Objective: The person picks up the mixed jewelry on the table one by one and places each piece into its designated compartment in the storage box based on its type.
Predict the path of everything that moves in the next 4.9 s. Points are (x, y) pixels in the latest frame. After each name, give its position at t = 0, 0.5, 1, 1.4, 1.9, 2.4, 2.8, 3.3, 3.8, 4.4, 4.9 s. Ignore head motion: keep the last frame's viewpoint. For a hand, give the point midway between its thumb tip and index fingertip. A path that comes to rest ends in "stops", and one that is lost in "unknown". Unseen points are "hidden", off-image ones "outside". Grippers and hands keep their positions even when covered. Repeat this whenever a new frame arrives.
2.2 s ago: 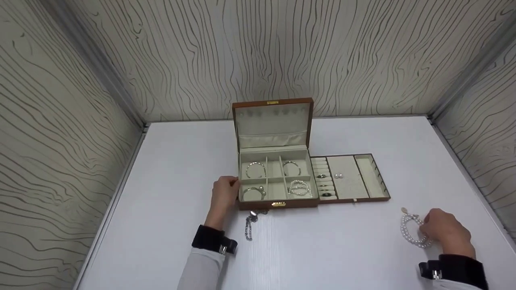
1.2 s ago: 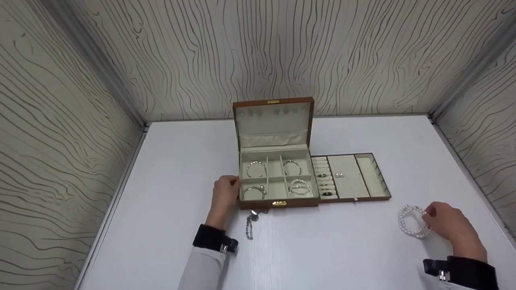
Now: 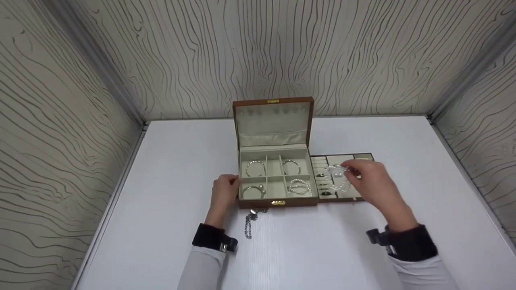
white pearl bracelet: (337, 178) (290, 182) (276, 187) (274, 187) (272, 186) (272, 187) (271, 188) (273, 188) (273, 188) (278, 188) (278, 188)
right hand: (349, 177) (298, 182) (285, 188) (284, 191) (283, 194) (287, 197) (285, 194) (286, 197) (285, 197) (298, 188) (342, 180)

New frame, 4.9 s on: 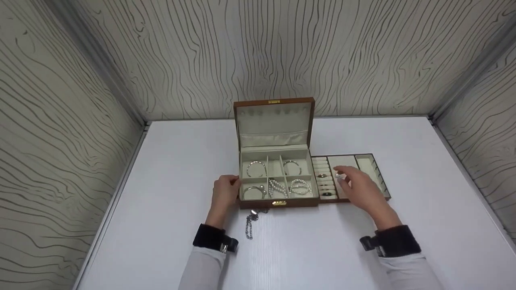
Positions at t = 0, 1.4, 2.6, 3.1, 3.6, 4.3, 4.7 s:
silver chain necklace: (251, 222) (251, 222) (267, 218) (277, 206) (287, 209) (306, 186) hidden
left hand: (247, 186) (250, 232) (276, 209) (291, 188) (290, 182) (278, 170) unknown
right hand: (343, 181) (389, 193) (370, 182) (316, 191) (304, 202) (309, 174) unknown

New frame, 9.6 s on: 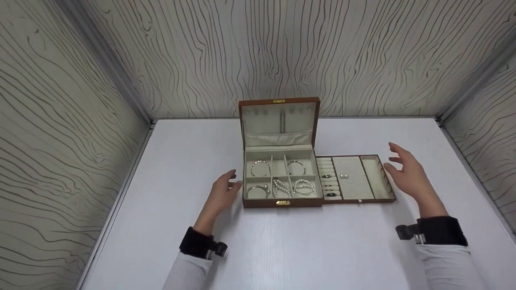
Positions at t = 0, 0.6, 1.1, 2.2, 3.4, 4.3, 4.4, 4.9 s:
jewelry tray with rings and earrings: (355, 178) (355, 178) (355, 178) (368, 182) (304, 170) (282, 172) stops
right hand: (393, 160) (397, 181) (393, 190) (411, 194) (346, 182) (324, 183) (324, 183) (322, 187)

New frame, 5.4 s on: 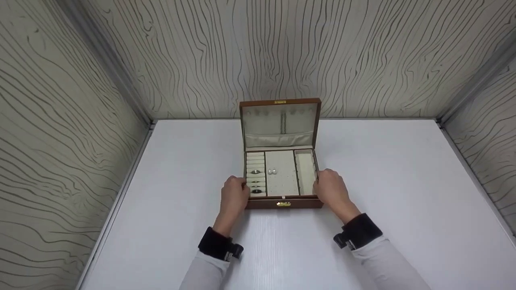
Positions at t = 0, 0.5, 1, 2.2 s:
right hand: (324, 191) (322, 191) (319, 181) unknown

